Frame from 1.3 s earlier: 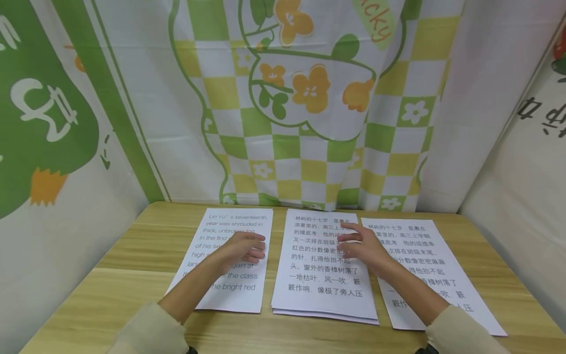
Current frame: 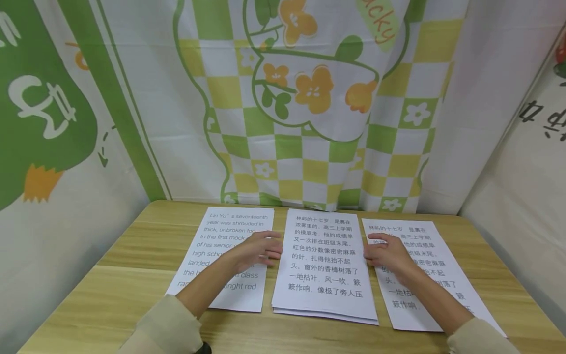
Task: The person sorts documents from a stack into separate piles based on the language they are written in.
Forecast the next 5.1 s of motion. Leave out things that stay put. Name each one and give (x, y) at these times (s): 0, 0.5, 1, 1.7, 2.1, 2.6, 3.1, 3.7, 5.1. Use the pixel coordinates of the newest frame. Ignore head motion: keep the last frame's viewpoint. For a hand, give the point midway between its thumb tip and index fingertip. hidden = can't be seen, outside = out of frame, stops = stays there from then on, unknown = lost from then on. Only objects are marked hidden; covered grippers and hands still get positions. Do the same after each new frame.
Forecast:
white sheet with Chinese text: (324, 258) (323, 258) (323, 256) (327, 250) (325, 247) (323, 247) (335, 245) (351, 251) (396, 262)
left hand: (273, 239) (273, 241) (274, 241) (276, 240) (275, 237) (275, 229) (283, 230) (298, 232) (338, 241)
right hand: (357, 242) (356, 242) (354, 242) (357, 235) (355, 230) (355, 226) (363, 222) (375, 224) (419, 235)

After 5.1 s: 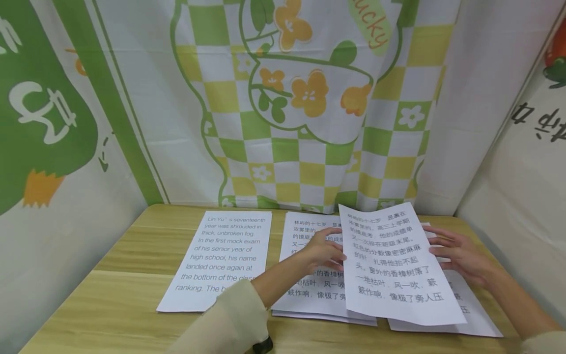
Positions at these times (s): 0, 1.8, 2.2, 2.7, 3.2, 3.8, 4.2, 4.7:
white sheet with Chinese text: (393, 263) (417, 268) stops
left hand: (335, 242) (360, 253) (360, 256) (360, 256) (353, 249) (317, 241) (296, 235) (279, 236)
right hand: (415, 236) (439, 244) (439, 243) (437, 243) (401, 236) (368, 239) (358, 243) (355, 242)

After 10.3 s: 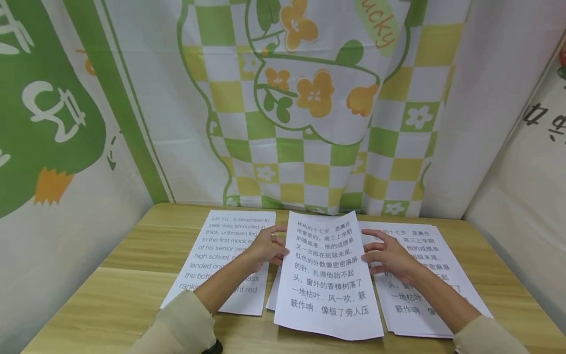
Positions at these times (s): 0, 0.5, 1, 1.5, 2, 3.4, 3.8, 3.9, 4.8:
white sheet with Chinese text: (326, 273) (332, 270) (341, 270) (352, 268) (365, 267) (417, 273) (425, 273) (428, 273) (426, 278)
left hand: (281, 240) (282, 239) (288, 241) (296, 240) (308, 237) (356, 254) (365, 265) stops
right hand: (352, 241) (358, 241) (370, 244) (379, 242) (391, 240) (436, 242) unknown

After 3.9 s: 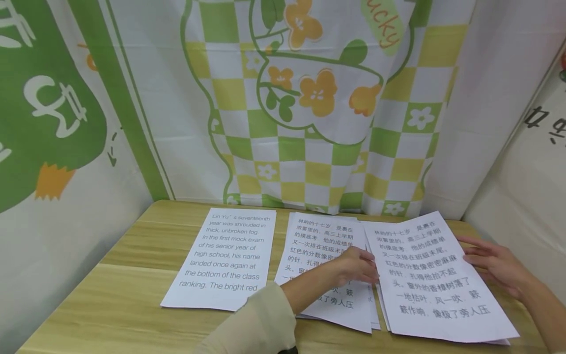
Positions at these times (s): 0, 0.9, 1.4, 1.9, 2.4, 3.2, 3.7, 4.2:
left hand: (366, 266) (368, 265) (355, 259) (305, 236) (279, 236) (275, 238) stops

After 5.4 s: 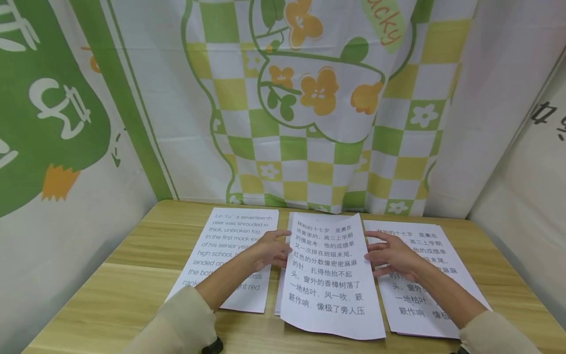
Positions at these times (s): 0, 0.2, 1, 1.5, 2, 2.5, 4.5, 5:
white sheet with Chinese text: (330, 274) (330, 274) (333, 272) (345, 272) (367, 274) (389, 276) (428, 276) (426, 278)
left hand: (283, 240) (284, 240) (286, 241) (293, 241) (313, 244) (329, 246) (367, 258) (368, 260)
right hand: (355, 242) (355, 243) (360, 242) (371, 240) (389, 241) (411, 246) unknown

